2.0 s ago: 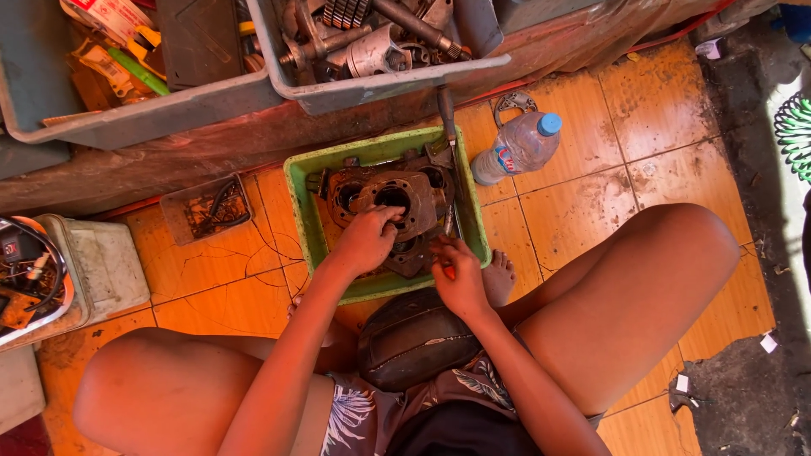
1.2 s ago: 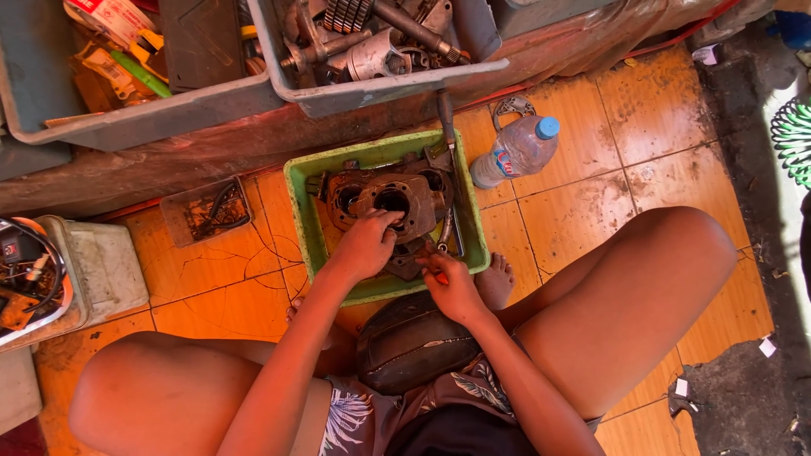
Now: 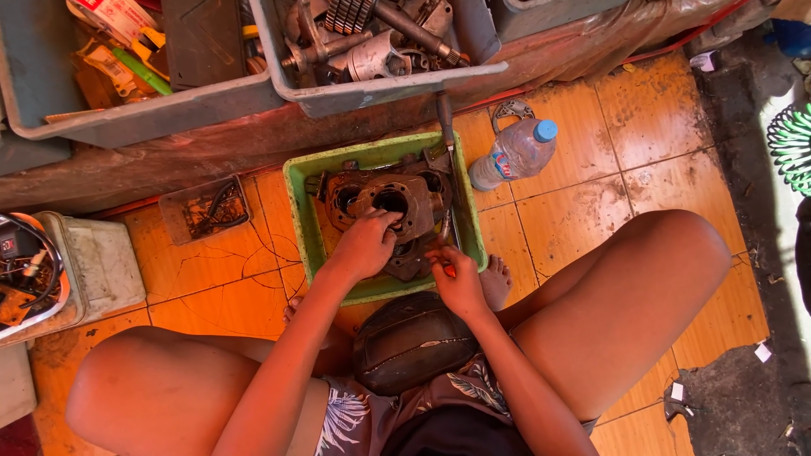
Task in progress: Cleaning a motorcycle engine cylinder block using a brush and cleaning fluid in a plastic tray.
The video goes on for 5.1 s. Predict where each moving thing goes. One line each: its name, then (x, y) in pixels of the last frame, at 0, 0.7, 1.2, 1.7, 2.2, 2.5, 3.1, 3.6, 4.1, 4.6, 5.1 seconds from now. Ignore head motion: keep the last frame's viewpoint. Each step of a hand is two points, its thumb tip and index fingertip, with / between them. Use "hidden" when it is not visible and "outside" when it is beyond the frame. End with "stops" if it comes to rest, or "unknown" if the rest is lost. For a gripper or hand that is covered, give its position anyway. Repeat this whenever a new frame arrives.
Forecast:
orange-handled cleaning brush: (442, 262) (436, 260) (443, 260) (426, 262) (480, 226) (369, 192) (317, 245) (314, 210) (309, 190) (321, 172) (337, 160)
left hand: (390, 232)/(400, 215) (390, 232)/(401, 215) (391, 231)/(402, 214) (390, 231)/(402, 215) (402, 252)/(400, 216) (443, 229)/(408, 205) (438, 225)/(413, 211) (438, 230)/(411, 210) stops
right hand: (436, 260)/(425, 258) (429, 262)/(424, 259) (434, 258)/(425, 254) (419, 256)/(414, 255) (470, 227)/(477, 221) (371, 203)/(364, 194) (330, 257)/(340, 249) (305, 219)/(322, 216) (305, 198)/(314, 195) (310, 186)/(322, 174) (325, 161)/(338, 157)

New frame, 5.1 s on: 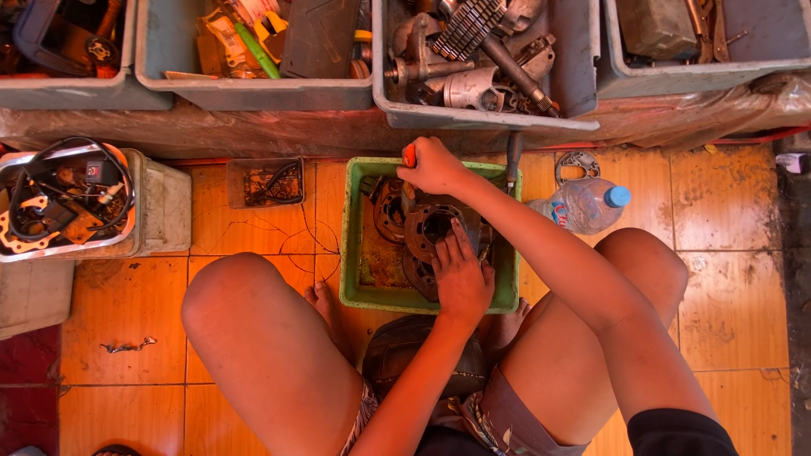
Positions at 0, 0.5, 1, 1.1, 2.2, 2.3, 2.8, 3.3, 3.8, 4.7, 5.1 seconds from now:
orange-handled cleaning brush: (409, 170) (430, 167) (447, 189) (455, 194) (459, 194) (461, 192) (478, 190) (503, 205) (526, 221) (516, 253) (519, 244)
left hand: (484, 263)/(456, 223) (483, 266)/(454, 225) (475, 275)/(455, 226) (468, 280)/(454, 230) (457, 287)/(450, 245) (457, 286)/(451, 245) (454, 285)/(448, 246) stops
right hand: (399, 168)/(411, 167) (420, 170)/(433, 173) (444, 199)/(452, 201) (458, 204)/(467, 201) (460, 198)/(481, 205) (455, 194)/(468, 198) (472, 190)/(483, 198) (498, 205)/(500, 210) (523, 221)/(516, 220) (514, 256)/(504, 260) (516, 248)/(507, 251)

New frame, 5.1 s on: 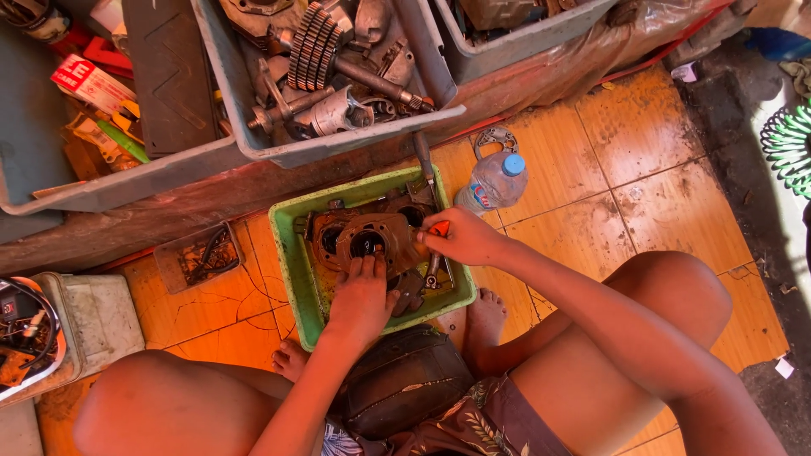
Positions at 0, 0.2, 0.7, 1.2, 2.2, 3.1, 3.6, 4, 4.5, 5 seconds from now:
orange-handled cleaning brush: (431, 234) (427, 225) (411, 202) (404, 200) (406, 205) (412, 234) (420, 261) (402, 300) (419, 251) (402, 301)
left hand: (397, 292)/(379, 262) (397, 292)/(379, 262) (396, 291)/(379, 260) (395, 292)/(378, 259) (394, 292)/(376, 258) (389, 293)/(378, 259) (357, 297)/(369, 257) (354, 295)/(368, 257) (355, 296)/(368, 259) (351, 290)/(367, 259)
right hand: (428, 239)/(423, 244) (418, 227)/(415, 227) (406, 195)/(403, 196) (394, 199)/(391, 197) (393, 212)/(388, 204) (408, 246)/(392, 230) (421, 271)/(405, 266) (412, 303)/(383, 292) (415, 245)/(395, 224) (416, 301)/(389, 302)

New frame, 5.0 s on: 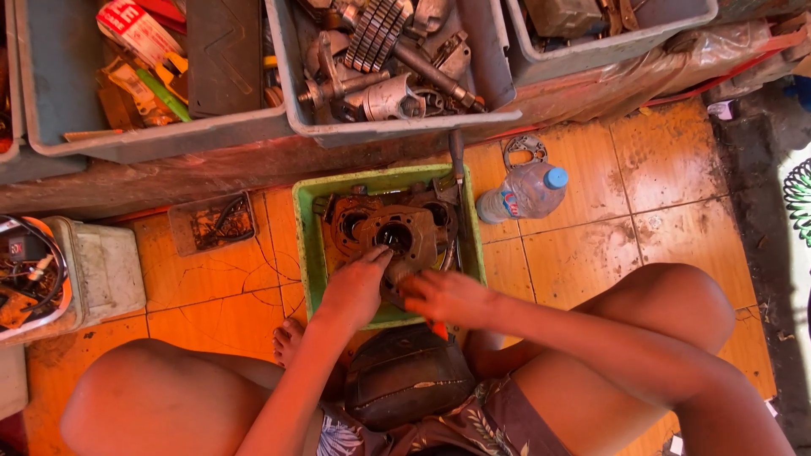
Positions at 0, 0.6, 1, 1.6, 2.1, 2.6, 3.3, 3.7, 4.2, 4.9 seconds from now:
orange-handled cleaning brush: (419, 300) (411, 305) (412, 309) (378, 269) (363, 229) (353, 224) (358, 212) (369, 198) (370, 197) (401, 193)
left hand: (369, 281)/(389, 251) (370, 273)/(389, 244) (368, 270)/(389, 242) (364, 315)/(370, 314) (419, 308)/(427, 279) (425, 283)/(434, 256) (422, 280)/(425, 244) (422, 289)/(423, 250) stops
right hand: (433, 302)/(406, 299) (409, 301)/(404, 291) (408, 302)/(403, 292) (377, 262)/(368, 262) (356, 234)/(370, 235) (350, 239)/(367, 239) (349, 219)/(357, 220) (370, 204)/(379, 207) (363, 215)/(370, 202) (401, 206)/(410, 198)

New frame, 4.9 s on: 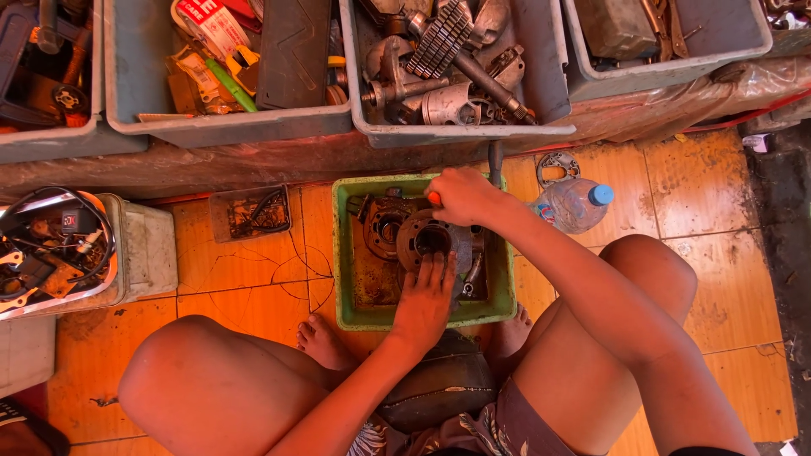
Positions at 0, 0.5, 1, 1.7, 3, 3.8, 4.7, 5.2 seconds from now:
orange-handled cleaning brush: (435, 200) (457, 203) (466, 213) (480, 222) (487, 234) (434, 259) (445, 262) (428, 272)
left hand: (447, 297)/(454, 253) (446, 296)/(454, 251) (446, 295)/(450, 248) (446, 296)/(449, 247) (451, 309)/(448, 266) (447, 307)/(435, 280) (408, 286)/(407, 244) (408, 284)/(407, 241)
right hand: (433, 214)/(442, 206) (449, 213)/(451, 205) (463, 222)/(464, 211) (477, 224)/(483, 237) (478, 237)/(486, 252) (450, 258)/(429, 251) (455, 265)/(437, 252) (444, 266)/(431, 257)

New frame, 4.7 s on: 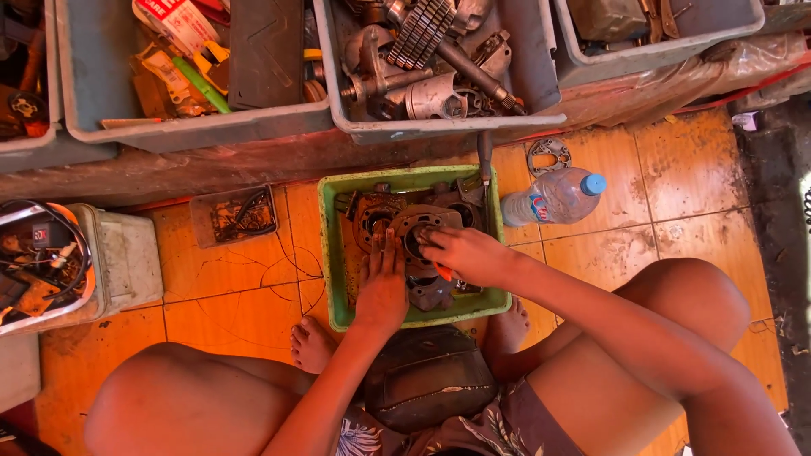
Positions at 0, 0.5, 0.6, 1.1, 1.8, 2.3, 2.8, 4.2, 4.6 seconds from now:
orange-handled cleaning brush: (437, 258) (420, 270) (428, 263) (429, 264) (436, 215) (426, 229) (416, 221) (387, 221) (400, 229)
right hand: (448, 260)/(429, 249) (436, 263)/(423, 254) (442, 268)/(426, 257) (441, 262)/(419, 251) (426, 227)/(426, 214) (414, 243)/(422, 238) (408, 232)/(416, 235) (401, 228)/(386, 195) (401, 239)/(385, 214)

